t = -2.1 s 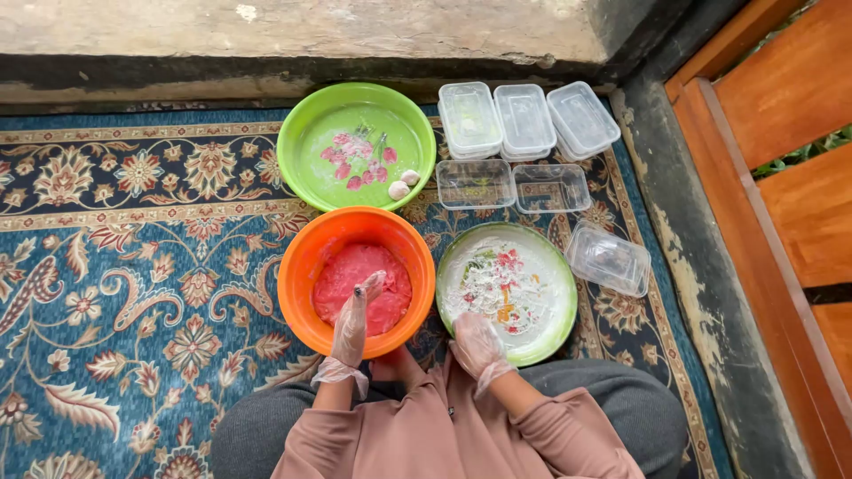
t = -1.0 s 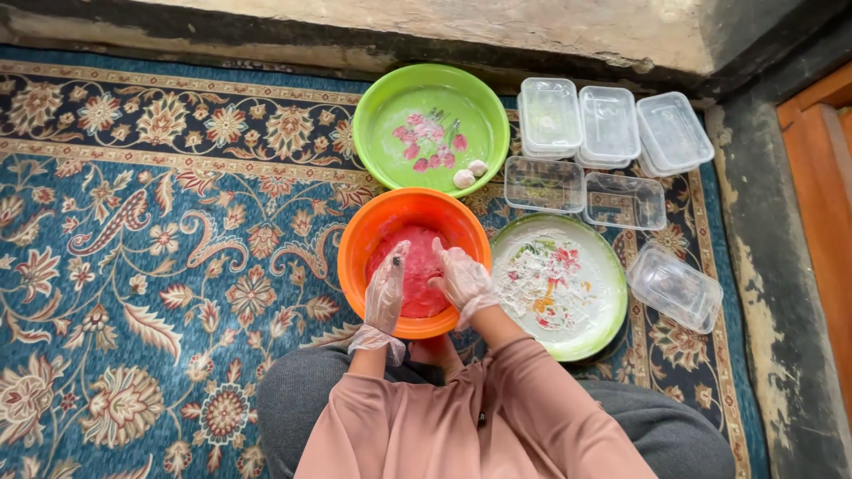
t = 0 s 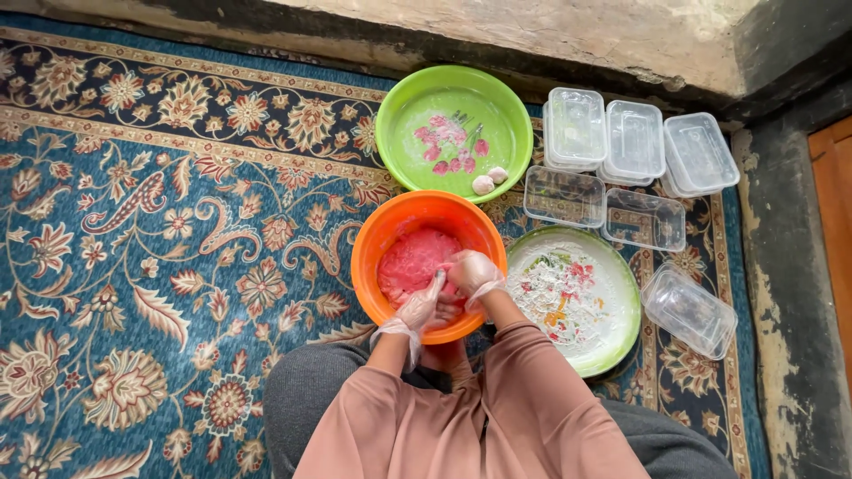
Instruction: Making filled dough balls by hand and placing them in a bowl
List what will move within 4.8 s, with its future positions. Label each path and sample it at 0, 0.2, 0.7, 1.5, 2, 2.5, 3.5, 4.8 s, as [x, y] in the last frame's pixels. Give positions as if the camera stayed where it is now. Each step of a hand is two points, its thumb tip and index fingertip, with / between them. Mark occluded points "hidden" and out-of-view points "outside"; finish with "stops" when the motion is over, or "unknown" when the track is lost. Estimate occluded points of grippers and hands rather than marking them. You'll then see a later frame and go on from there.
small piece of pink dough: hidden hidden hidden [453, 282] [449, 282] [452, 280] [537, 277] [519, 329]
left hand: [445, 272]/[461, 300] [440, 258]/[467, 297] [442, 263]/[465, 268] [445, 269]/[457, 267] [449, 267]/[456, 272] [454, 273]/[455, 272] [441, 265]/[469, 279] [474, 331]/[492, 320]
right hand: [444, 273]/[442, 266] [438, 268]/[443, 271] [438, 278]/[437, 272] [443, 293]/[448, 267] [445, 283]/[447, 280] [453, 289]/[446, 278] [549, 286]/[535, 263] [522, 345]/[526, 316]

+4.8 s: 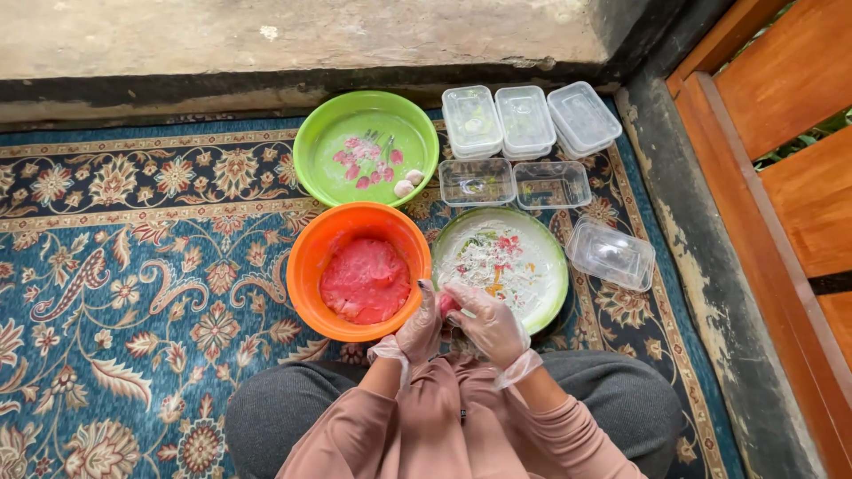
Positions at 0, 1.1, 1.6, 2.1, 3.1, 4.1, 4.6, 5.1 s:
small piece of pink dough: [447, 305] [464, 321] [472, 314] [469, 315] [463, 317] [459, 293] [460, 297] [459, 311]
left hand: [413, 318]/[428, 305] [448, 326]/[455, 320] [438, 323]/[450, 319] [455, 303]/[466, 299] [449, 322]/[452, 317] [454, 291]/[467, 288] [458, 292]/[460, 293] [458, 308]/[458, 307]
right hand: [447, 316]/[444, 289] [491, 312]/[485, 298] [508, 302]/[502, 287] [465, 334]/[455, 288] [485, 313]/[484, 301] [472, 322]/[461, 280] [484, 303]/[471, 280] [472, 311]/[467, 297]

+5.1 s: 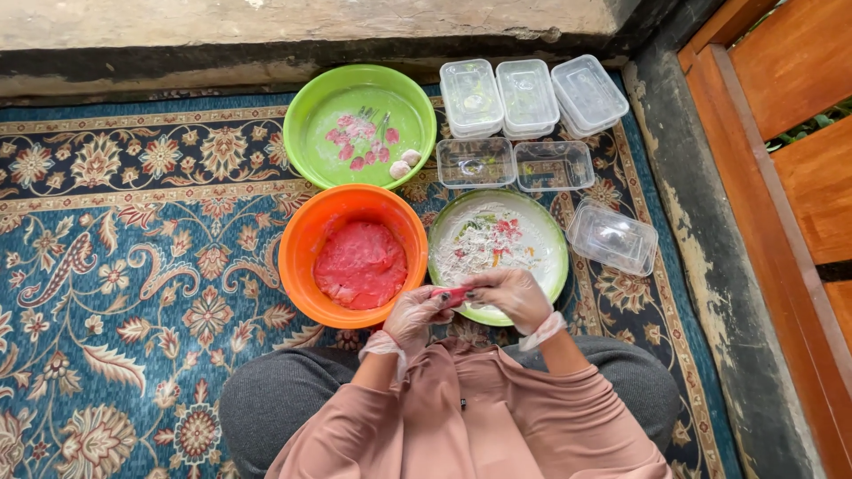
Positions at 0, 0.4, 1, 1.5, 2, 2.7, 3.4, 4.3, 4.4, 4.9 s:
small piece of pink dough: [454, 295] [462, 296] [454, 276] [456, 287] [464, 295] [470, 284] [455, 280] [462, 299] [465, 292] [451, 278]
left hand: [453, 293]/[454, 291] [436, 297]/[441, 295] [449, 277]/[462, 271] [465, 288]/[468, 289] [453, 292]/[456, 298] [448, 288]/[456, 289] [465, 286]/[461, 287] [435, 304]/[441, 300] [437, 297]/[443, 293] [448, 272]/[461, 269]
right hand: [467, 296]/[463, 282] [498, 290]/[495, 277] [460, 310]/[454, 265] [455, 301]/[452, 263] [481, 295]/[478, 281] [491, 280]/[488, 268] [468, 291]/[459, 263] [498, 290]/[495, 277] [498, 285]/[495, 272] [463, 312]/[449, 277]

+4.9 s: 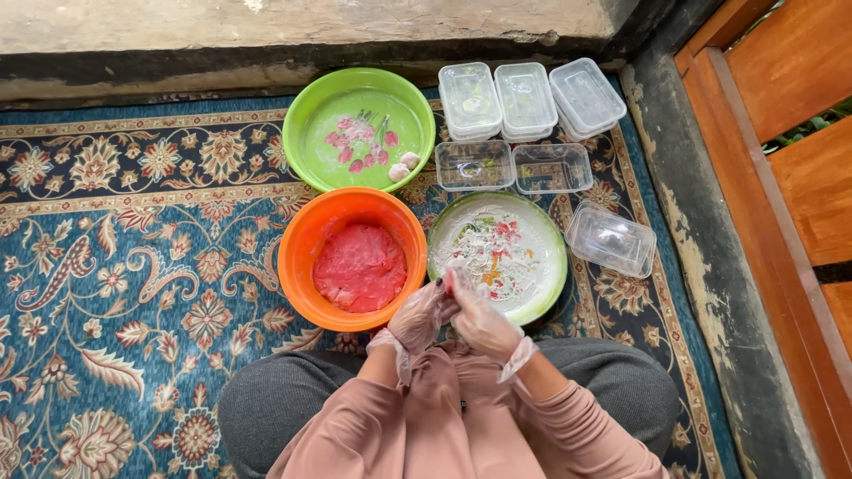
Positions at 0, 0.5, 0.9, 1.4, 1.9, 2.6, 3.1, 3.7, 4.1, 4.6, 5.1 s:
small piece of pink dough: [449, 281] [449, 291] [457, 302] [466, 296] [460, 279] [452, 293] [458, 301] [464, 283] [443, 277] [453, 300] [461, 306]
left hand: [446, 275]/[459, 271] [458, 292]/[462, 299] [450, 292]/[452, 300] [433, 301]/[437, 301] [454, 282]/[467, 277] [459, 292]/[465, 305] [445, 298]/[448, 302] [451, 292]/[460, 288] [456, 279]/[459, 276] [454, 300]/[454, 314] [442, 305]/[444, 308]
right hand: [461, 315]/[447, 279] [445, 310]/[440, 276] [466, 297]/[462, 284] [500, 290]/[497, 278] [476, 297]/[465, 266] [455, 302]/[447, 283] [479, 299]/[476, 286] [480, 285]/[471, 270] [464, 309]/[442, 275] [455, 306]/[449, 289] [483, 306]/[480, 290]

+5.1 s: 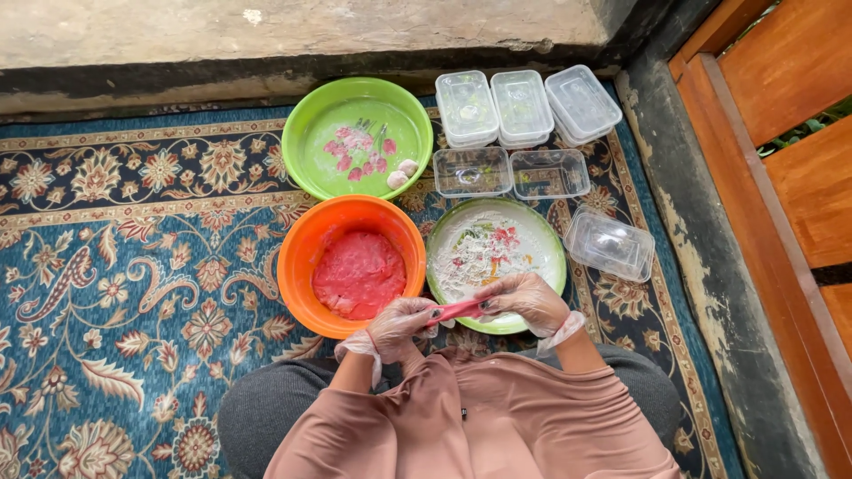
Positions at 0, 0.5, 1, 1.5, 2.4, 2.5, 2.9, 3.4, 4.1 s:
small piece of pink dough: [458, 310] [462, 295] [439, 281] [445, 298] [462, 296] [461, 293] [448, 289] [482, 274] [433, 309]
left hand: [439, 310]/[441, 313] [443, 296]/[449, 297] [449, 284]/[458, 284] [449, 303]/[447, 318] [433, 304]/[444, 302] [436, 302]/[450, 298] [425, 276]/[460, 281] [413, 278]/[448, 285] [404, 275]/[446, 273]
right hand: [480, 310]/[477, 295] [483, 296]/[474, 281] [455, 324]/[446, 275] [444, 314]/[439, 288] [493, 293]/[489, 278] [489, 289]/[484, 273] [443, 305]/[443, 275] [487, 276]/[480, 262] [440, 311]/[427, 288]

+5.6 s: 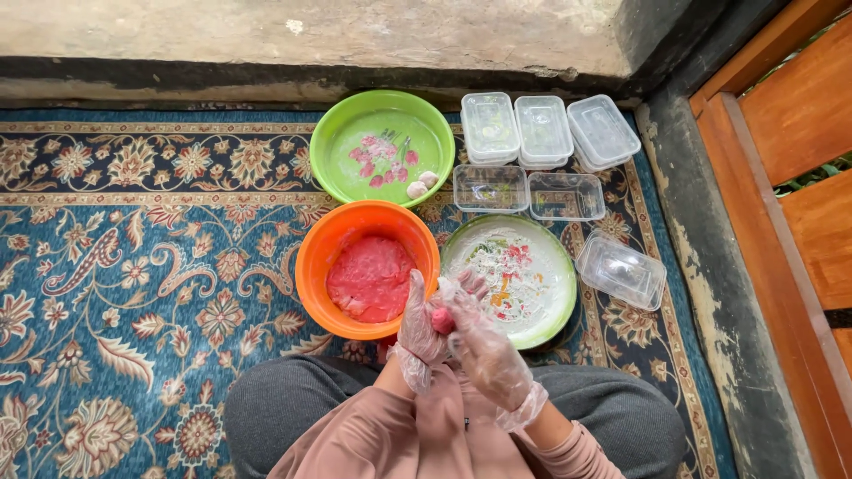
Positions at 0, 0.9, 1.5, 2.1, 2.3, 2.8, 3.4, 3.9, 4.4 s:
left hand: [413, 272]/[471, 268] [394, 279]/[456, 268] [417, 287]/[466, 284] [391, 278]/[445, 264] [407, 285]/[456, 278] [418, 296]/[458, 281] [410, 277]/[457, 282] [417, 289]/[462, 283] [404, 287]/[451, 276]
right hand: [454, 335]/[452, 296] [428, 346]/[438, 295] [411, 356]/[414, 304] [428, 380]/[440, 326] [414, 383]/[419, 329] [434, 334]/[446, 285] [417, 384]/[426, 326] [429, 347]/[440, 293] [426, 393]/[435, 331]

